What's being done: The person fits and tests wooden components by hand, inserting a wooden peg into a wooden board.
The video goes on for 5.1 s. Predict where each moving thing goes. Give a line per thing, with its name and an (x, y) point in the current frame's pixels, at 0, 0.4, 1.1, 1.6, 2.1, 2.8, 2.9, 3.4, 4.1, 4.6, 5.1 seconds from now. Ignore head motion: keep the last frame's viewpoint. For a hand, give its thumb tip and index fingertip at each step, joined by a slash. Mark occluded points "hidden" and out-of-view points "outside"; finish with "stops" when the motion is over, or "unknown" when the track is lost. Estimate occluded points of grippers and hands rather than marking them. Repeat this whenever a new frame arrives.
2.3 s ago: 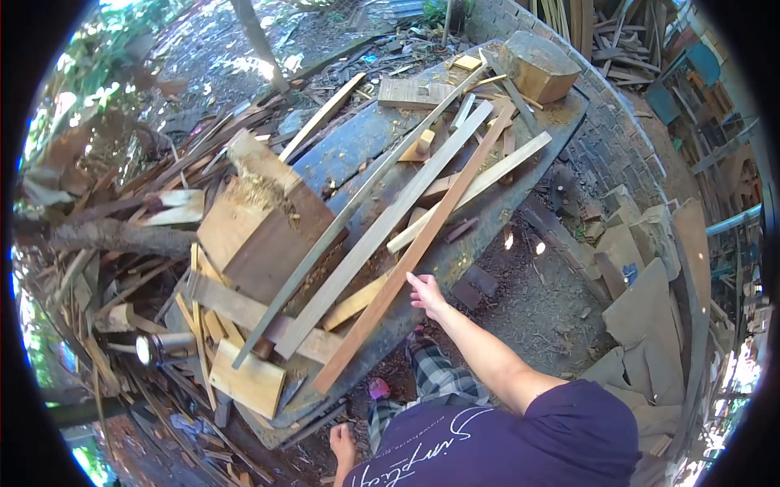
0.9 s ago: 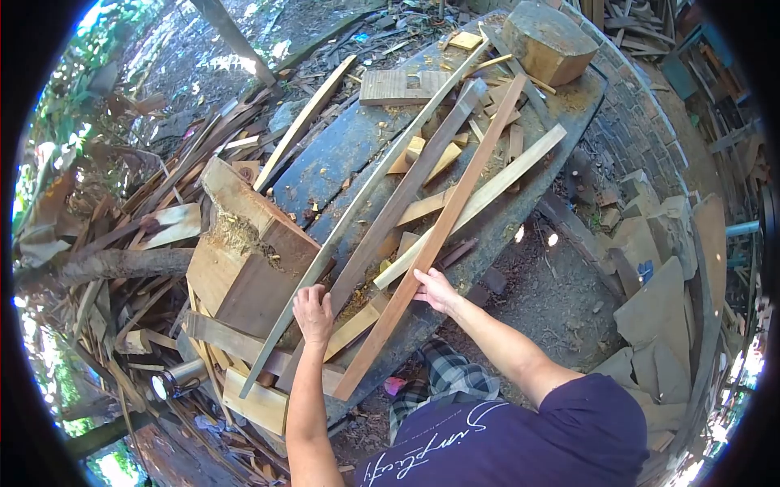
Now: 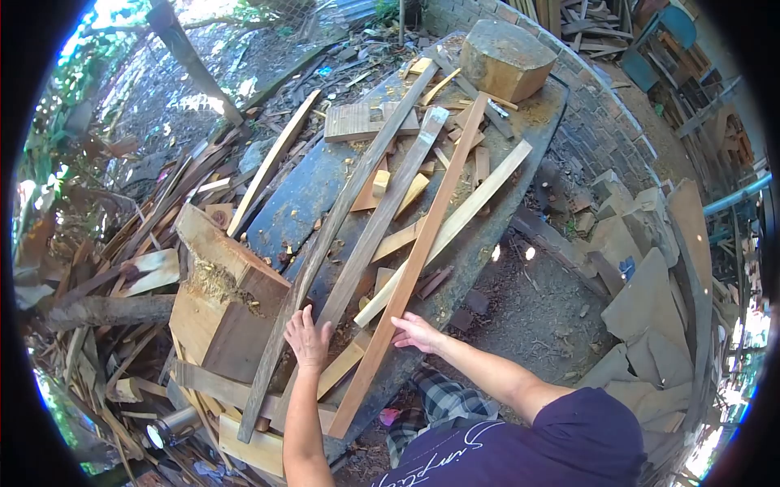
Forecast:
long grey-brown wooden slat: (363, 253) (362, 251) (380, 399) outside outside outside outside outside hidden hidden hidden
reddish-brown wooden slat: (417, 259) (414, 262) (390, 320) (390, 320) (390, 320) hidden hidden hidden hidden hidden hidden
left hand: (326, 324)/(307, 305) (339, 327)/(320, 308) (376, 457)/(355, 450) outside outside outside outside outside unknown
right hand: (393, 316)/(390, 320) (389, 314)/(384, 315) (380, 361)/(368, 364) outside outside outside outside outside unknown

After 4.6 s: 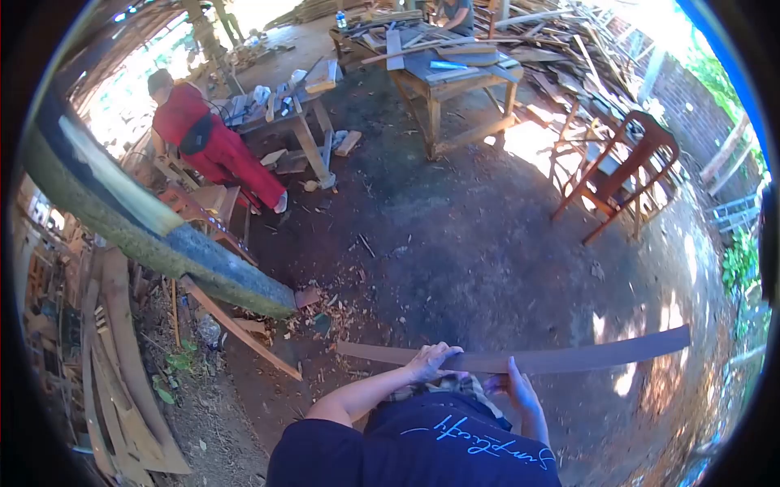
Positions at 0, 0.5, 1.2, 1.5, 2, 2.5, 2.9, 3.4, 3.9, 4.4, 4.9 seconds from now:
long grey-brown wooden slat: (512, 363) (554, 236) (594, 143) (603, 131) (617, 118) (626, 120) (615, 112) (613, 120) (615, 121) (611, 123) (609, 126)
left hand: (452, 370)/(461, 347) (508, 225)/(508, 205) (550, 119)/(548, 106) (556, 104)/(556, 93) (575, 84)/(579, 76) (598, 90)/(600, 83) (601, 90)/(603, 85) (599, 95)/(602, 92) (601, 96)/(604, 94) (608, 102)/(610, 101) (613, 108)/(617, 105)
right hand: (513, 355)/(491, 367) (544, 188)/(534, 203) (575, 99)/(568, 106) (581, 85)/(575, 90) (596, 69)/(591, 73) (625, 82)/(618, 86) (633, 126)/(638, 127) (630, 126)/(634, 127) (630, 125)/(637, 129) (643, 141)/(648, 145) (642, 131)/(646, 135)

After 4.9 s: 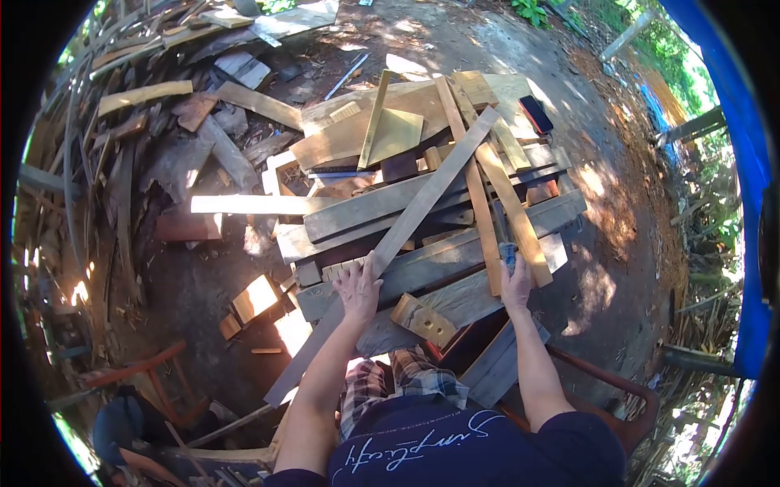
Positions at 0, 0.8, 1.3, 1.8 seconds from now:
long grey-brown wooden slat: (380, 258) (375, 268) (362, 277) (362, 277)
blue-bladed hand tool: (507, 253) (419, 229) (422, 255) (422, 255)
left hand: (379, 285)/(367, 254) (341, 348)/(318, 331) (357, 373)/(334, 357) (345, 385)/(323, 375)
right hand: (502, 262)/(514, 253) (436, 270)/(442, 243) (412, 337)/(405, 304) (418, 330)/(402, 302)

